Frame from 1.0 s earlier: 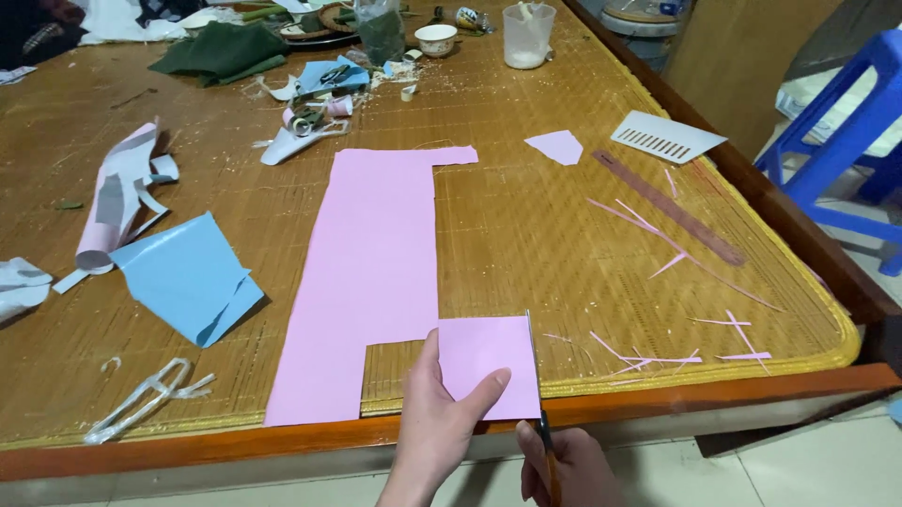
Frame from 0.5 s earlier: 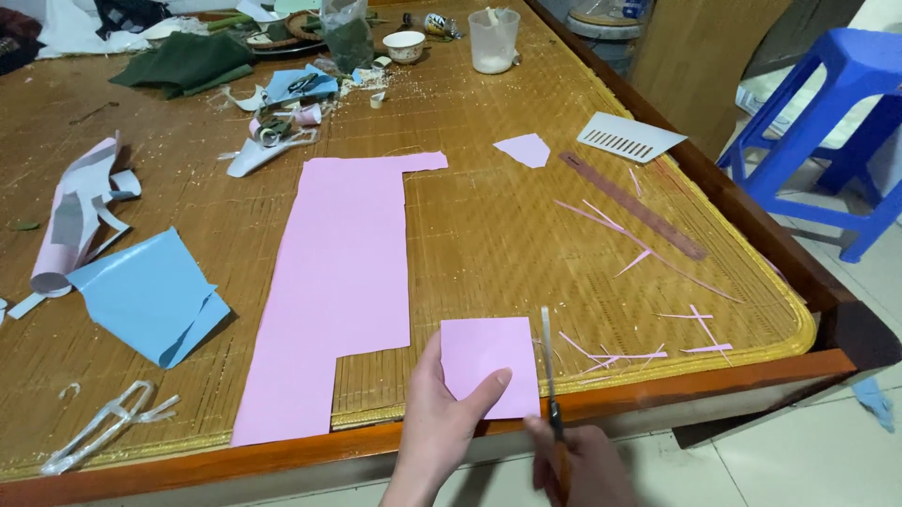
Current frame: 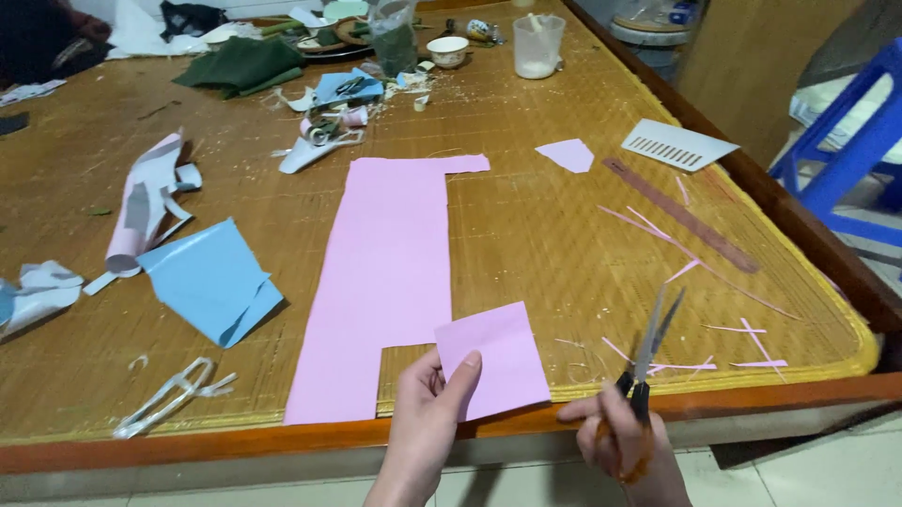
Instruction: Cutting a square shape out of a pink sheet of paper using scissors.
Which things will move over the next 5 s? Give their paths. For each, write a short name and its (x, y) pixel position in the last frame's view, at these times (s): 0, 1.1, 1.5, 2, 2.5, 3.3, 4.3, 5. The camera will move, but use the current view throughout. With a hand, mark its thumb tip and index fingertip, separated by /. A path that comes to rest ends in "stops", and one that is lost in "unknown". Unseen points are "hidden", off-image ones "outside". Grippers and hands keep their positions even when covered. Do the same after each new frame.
small pink paper square: (493, 361) (503, 390) (445, 356) (369, 363) (382, 385) (421, 399) (446, 421) (446, 421)
orange-handled scissors: (637, 380) (622, 394) (580, 375) (553, 328) (559, 331) (540, 339) stops
left hand: (475, 355)/(489, 344) (388, 338)/(401, 365) (432, 363)/(433, 359) (355, 363)/(360, 312) (377, 388)/(378, 347) (422, 384)/(416, 349) (451, 404)/(442, 359) (449, 403)/(440, 358)
right hand: (611, 382)/(565, 414) (542, 397)/(572, 407) (532, 397)/(532, 415) (539, 362)/(562, 362) (567, 355)/(592, 338) (542, 354)/(541, 350) (482, 410)/(498, 362) (482, 408)/(499, 362)

